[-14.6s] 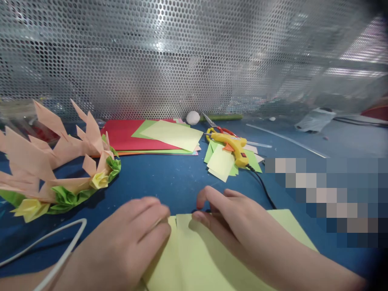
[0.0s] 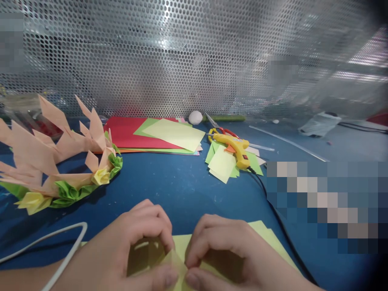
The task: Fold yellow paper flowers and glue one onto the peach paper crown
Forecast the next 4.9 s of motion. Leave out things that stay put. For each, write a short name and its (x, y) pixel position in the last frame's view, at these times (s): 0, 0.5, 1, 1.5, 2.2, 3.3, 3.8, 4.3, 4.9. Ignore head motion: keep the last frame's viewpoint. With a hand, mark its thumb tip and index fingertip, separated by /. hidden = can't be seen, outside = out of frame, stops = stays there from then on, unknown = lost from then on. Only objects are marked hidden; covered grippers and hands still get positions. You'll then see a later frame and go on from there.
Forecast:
yellow origami paper square: (179, 268) (183, 274) (185, 277) (185, 278) (189, 275) (167, 264) (184, 215) (185, 225) (183, 232)
left hand: (173, 268)/(163, 268) (183, 267)/(168, 280) (185, 262)/(171, 283) (179, 260)/(169, 279) (181, 265)/(173, 282) (166, 191)/(167, 213) (170, 220)/(156, 189) (173, 257)/(158, 225) (177, 247)/(170, 231)
right hand: (183, 277)/(185, 281) (189, 260)/(180, 267) (191, 260)/(183, 270) (195, 252)/(186, 268) (194, 236)/(186, 257) outside/(174, 277) (205, 210)/(200, 206) (197, 243)/(207, 223) (191, 235)/(199, 239)

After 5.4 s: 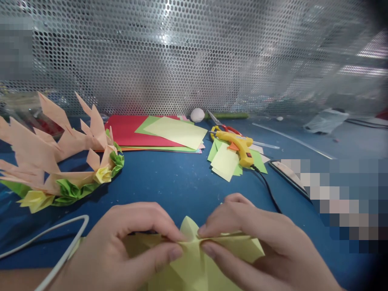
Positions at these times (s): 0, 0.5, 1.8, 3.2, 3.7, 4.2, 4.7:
yellow origami paper square: (191, 252) (192, 249) (189, 264) (184, 237) (180, 242) (189, 228) (188, 228)
left hand: (181, 246)/(186, 257) (175, 234)/(174, 248) (176, 257)/(180, 270) (167, 241)/(189, 251) (168, 246)/(179, 264) (187, 222)/(184, 246) (180, 235)/(198, 250)
right hand: (208, 238)/(202, 245) (209, 239)/(196, 248) (198, 255)/(198, 271) (194, 236)/(195, 250) (198, 238)/(197, 252) (191, 219)/(193, 232) (193, 221)/(201, 241)

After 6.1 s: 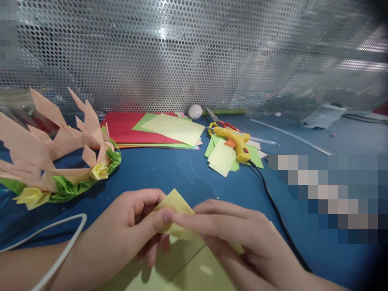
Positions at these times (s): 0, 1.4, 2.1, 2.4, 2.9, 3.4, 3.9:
yellow origami paper square: (179, 215) (179, 221) (183, 235) (179, 220) (179, 222) (176, 220) (176, 216)
left hand: (184, 216)/(169, 234) (172, 222)/(173, 244) (168, 236)/(176, 257) (172, 229)/(169, 247) (178, 222)/(172, 242) (178, 236)/(162, 243) (180, 227)/(169, 241)
right hand: (209, 227)/(167, 218) (203, 225)/(180, 233) (192, 248)/(192, 257) (201, 228)/(187, 242) (196, 230)/(185, 238) (192, 213)/(199, 232) (189, 213)/(194, 218)

